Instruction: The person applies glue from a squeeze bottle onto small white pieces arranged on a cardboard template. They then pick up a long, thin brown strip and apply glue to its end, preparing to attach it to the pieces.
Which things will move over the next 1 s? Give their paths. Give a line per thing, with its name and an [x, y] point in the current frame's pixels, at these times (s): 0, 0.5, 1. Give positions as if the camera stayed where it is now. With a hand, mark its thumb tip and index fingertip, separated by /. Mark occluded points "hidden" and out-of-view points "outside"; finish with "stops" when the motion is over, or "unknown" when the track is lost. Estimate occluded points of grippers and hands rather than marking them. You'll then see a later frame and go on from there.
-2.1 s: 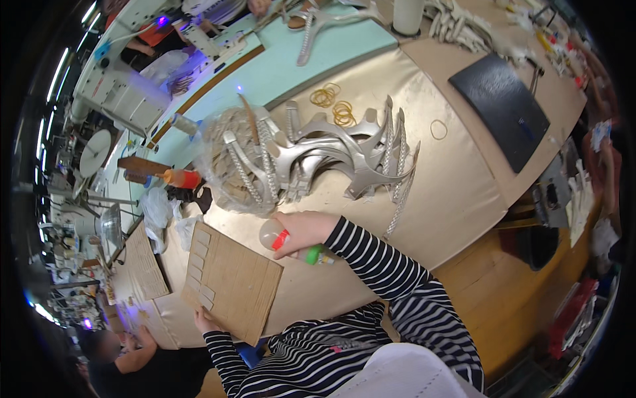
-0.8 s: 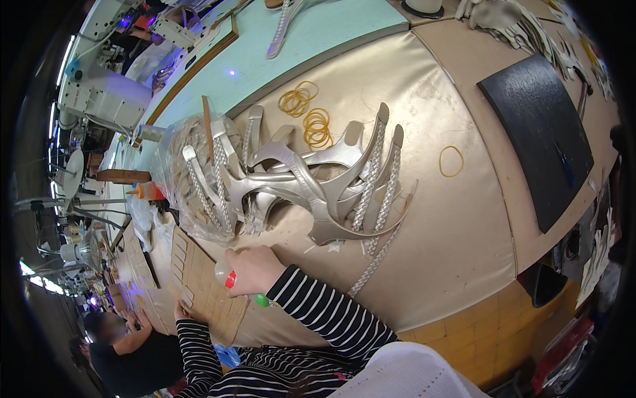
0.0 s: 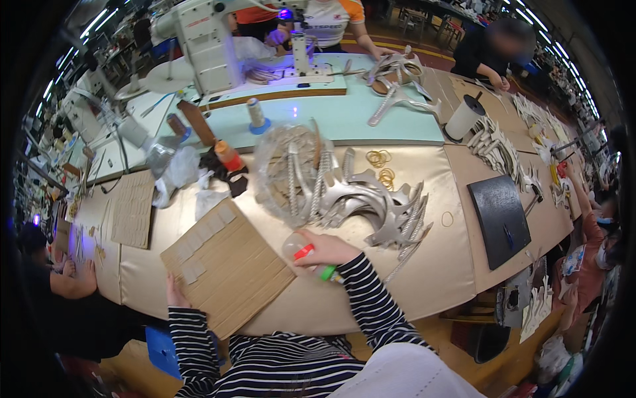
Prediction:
cardboard sheet with small white pieces: [229, 267] [219, 267] [190, 262]
glue squeeze bottle with green cap and red tape: [307, 255] [336, 250] [226, 247]
left hand: [167, 273]/[175, 266] [164, 271]/[182, 256] [159, 286]/[178, 264]
right hand: [299, 263]/[303, 231] [306, 272]/[345, 207] [208, 266]/[236, 215]

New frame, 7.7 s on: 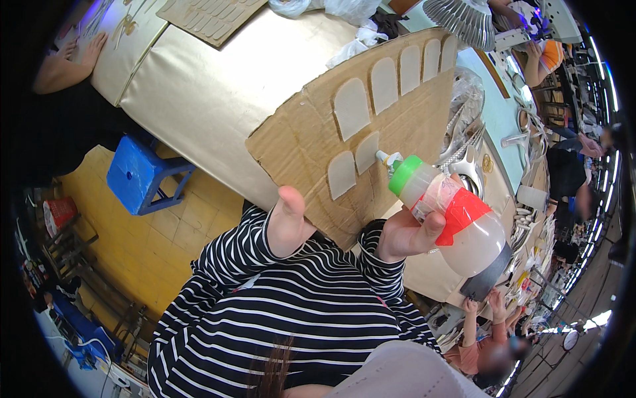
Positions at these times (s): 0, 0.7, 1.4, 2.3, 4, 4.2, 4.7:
cardboard sheet with small white pieces: hidden [363, 137] hidden [337, 127] hidden hidden hidden
glue squeeze bottle with green cap and red tape: [449, 211] [442, 215] [441, 212] [468, 203] [422, 218] stops
right hand: [438, 217]/[465, 187] [432, 222]/[455, 186] [429, 223]/[454, 182] [493, 234]/[471, 178] [418, 230]/[435, 181] [412, 234]/[433, 182] [417, 231]/[431, 176]

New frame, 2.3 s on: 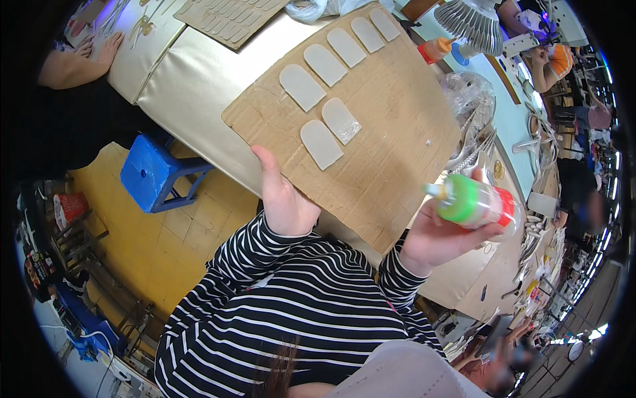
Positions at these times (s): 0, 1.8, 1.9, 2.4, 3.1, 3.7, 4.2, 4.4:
cardboard sheet with small white pieces: [353, 129] hidden hidden hidden hidden hidden [346, 122] [338, 113]
glue squeeze bottle with green cap and red tape: [479, 205] [434, 218] [430, 218] [432, 214] [433, 217] [436, 211] [482, 205] [498, 213]
right hand: [503, 236]/[482, 181] [430, 229]/[447, 183] [425, 233]/[445, 184] [429, 230]/[443, 178] [429, 235]/[444, 182] [431, 229]/[445, 182] [506, 223]/[482, 180] [517, 234]/[501, 189]

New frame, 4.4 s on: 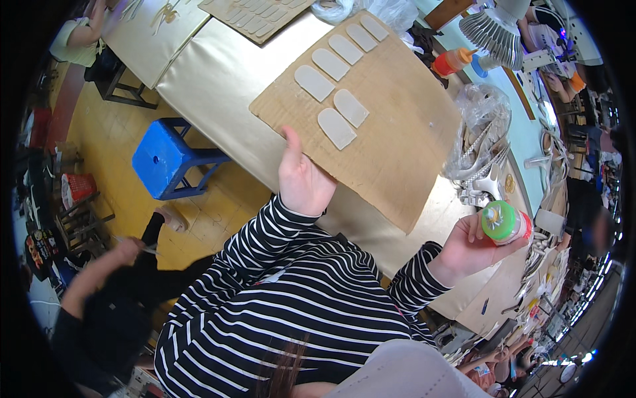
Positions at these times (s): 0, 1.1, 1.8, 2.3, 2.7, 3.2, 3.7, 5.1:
cardboard sheet with small white pieces: [360, 114] [396, 141] [395, 138] hidden hidden hidden hidden [373, 169]
glue squeeze bottle with green cap and red tape: [508, 225] [461, 193] [454, 202] [455, 207] [453, 211] [459, 199] [462, 191] [480, 197]
left hand: [287, 127]/[327, 106] [348, 206]/[363, 186] [353, 211]/[363, 184] unknown
right hand: [525, 247]/[512, 201] [461, 200]/[465, 165] [454, 212]/[462, 172] [453, 217]/[466, 178] [448, 222]/[466, 182] [452, 213]/[468, 173] [457, 203]/[465, 163] [488, 218]/[477, 164]

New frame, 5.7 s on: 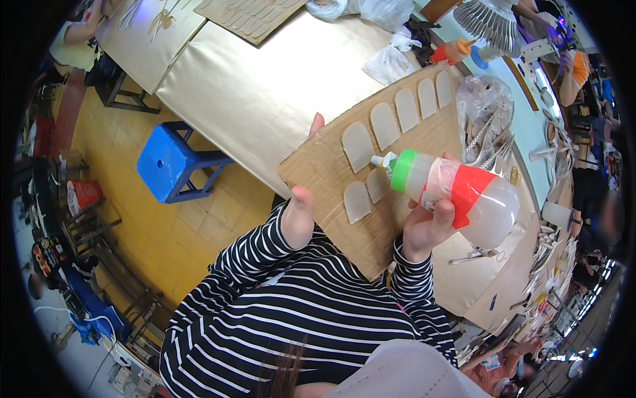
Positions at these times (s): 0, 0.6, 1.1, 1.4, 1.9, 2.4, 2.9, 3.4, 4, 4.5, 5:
glue squeeze bottle with green cap and red tape: [455, 192] [482, 181] [478, 179] [473, 187] [471, 192] [469, 195] [466, 200] [472, 196] [516, 173] [492, 164] [483, 177]
right hand: [448, 204]/[457, 158] [484, 193]/[481, 157] [474, 185]/[480, 156] [464, 193]/[476, 159] [459, 202]/[473, 164] [459, 204]/[474, 165] [457, 207]/[476, 167] [454, 207]/[476, 167] [529, 186]/[518, 154] [489, 164]/[502, 144] [481, 174]/[490, 151]

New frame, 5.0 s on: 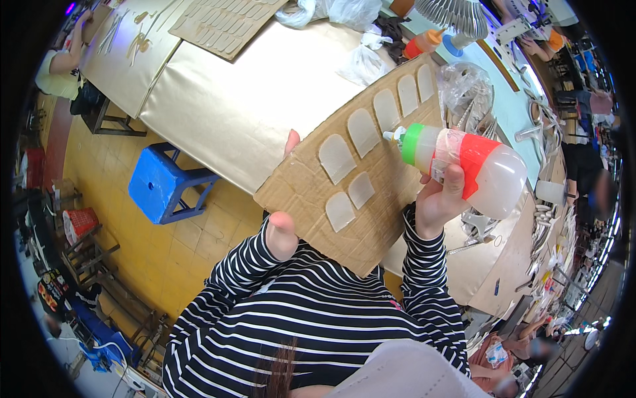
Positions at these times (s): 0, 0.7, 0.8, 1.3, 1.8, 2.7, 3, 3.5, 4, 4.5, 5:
glue squeeze bottle with green cap and red tape: [463, 163] [468, 162] [463, 168] [472, 155] [476, 152] [467, 164] [513, 154] [492, 141] [481, 151] [486, 154] [492, 147]
right hand: [460, 160]/[468, 137] [460, 162]/[471, 137] [456, 166]/[471, 138] [464, 153]/[476, 135] [467, 149]/[482, 133] [460, 168]/[471, 136] [531, 168]/[518, 139] [494, 135]/[498, 124] [481, 144]/[490, 129] [481, 146]/[495, 133] [484, 141]/[496, 129]

